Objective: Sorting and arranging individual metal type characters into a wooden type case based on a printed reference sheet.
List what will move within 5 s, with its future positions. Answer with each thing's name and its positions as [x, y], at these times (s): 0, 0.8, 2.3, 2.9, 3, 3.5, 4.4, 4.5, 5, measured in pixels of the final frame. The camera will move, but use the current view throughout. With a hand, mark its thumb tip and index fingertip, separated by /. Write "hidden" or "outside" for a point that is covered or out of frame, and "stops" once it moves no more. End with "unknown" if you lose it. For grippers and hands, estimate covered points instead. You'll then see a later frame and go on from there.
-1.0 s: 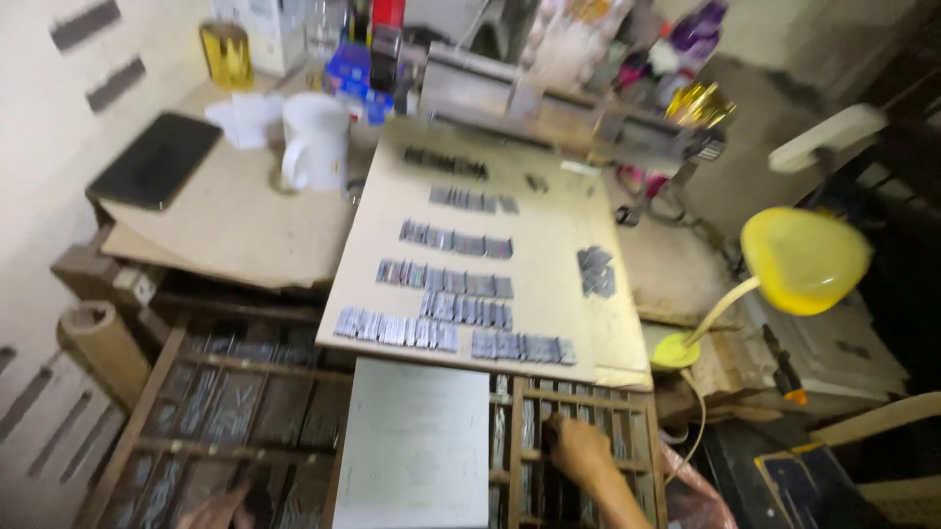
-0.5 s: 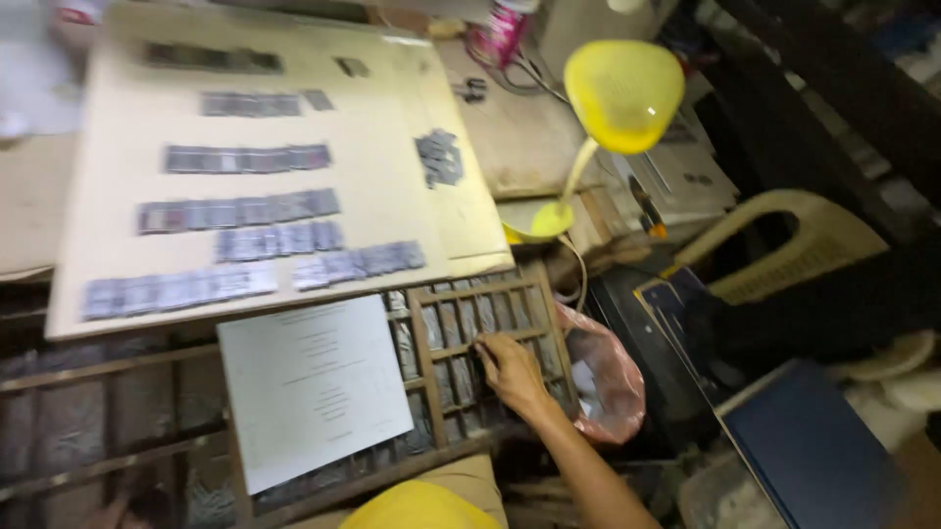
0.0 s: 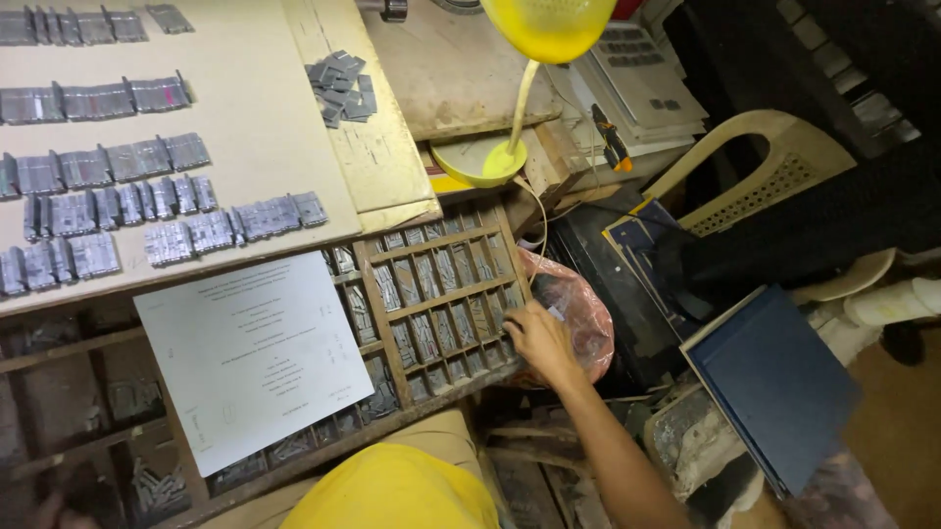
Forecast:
small metal type piece: hidden hidden [492, 322] [437, 384] [436, 387] hidden hidden hidden hidden
short row of metal type pieces: hidden hidden hidden [414, 406] [413, 408] [352, 442] [246, 501] [247, 503] [238, 509]
left hand: [87, 510]/[88, 491] [142, 455]/[157, 444] [256, 472]/[266, 445] [420, 414]/[418, 380] [414, 418]/[415, 384] [362, 444]/[366, 421] [278, 474]/[288, 455] [275, 474]/[283, 449] [272, 470]/[273, 444]
right hand: [507, 327]/[503, 320] [505, 320]/[508, 325] [491, 315]/[491, 323] [456, 384]/[454, 361] [452, 388]/[450, 366] [374, 415]/[366, 430] [391, 250]/[387, 242] [386, 246]/[378, 236] [367, 262]/[371, 268]

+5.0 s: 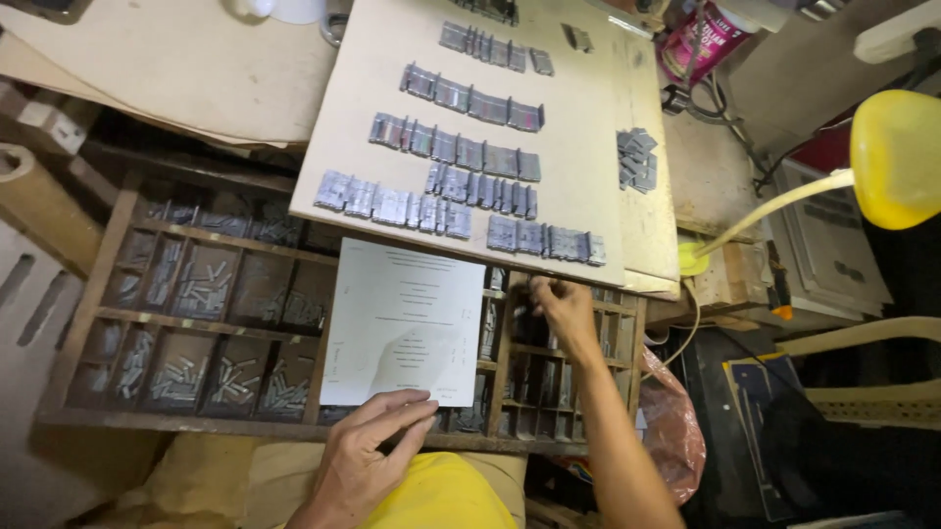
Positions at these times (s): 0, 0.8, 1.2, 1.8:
short row of metal type pieces: [390, 442] [458, 450] stops
left hand: [424, 425]/[436, 404] [497, 443]/[499, 411] [495, 448]/[495, 404] [490, 446]/[493, 406]
right hand: [537, 286]/[536, 293] [506, 427]/[498, 414] [500, 434]/[495, 400] [501, 448]/[495, 424]

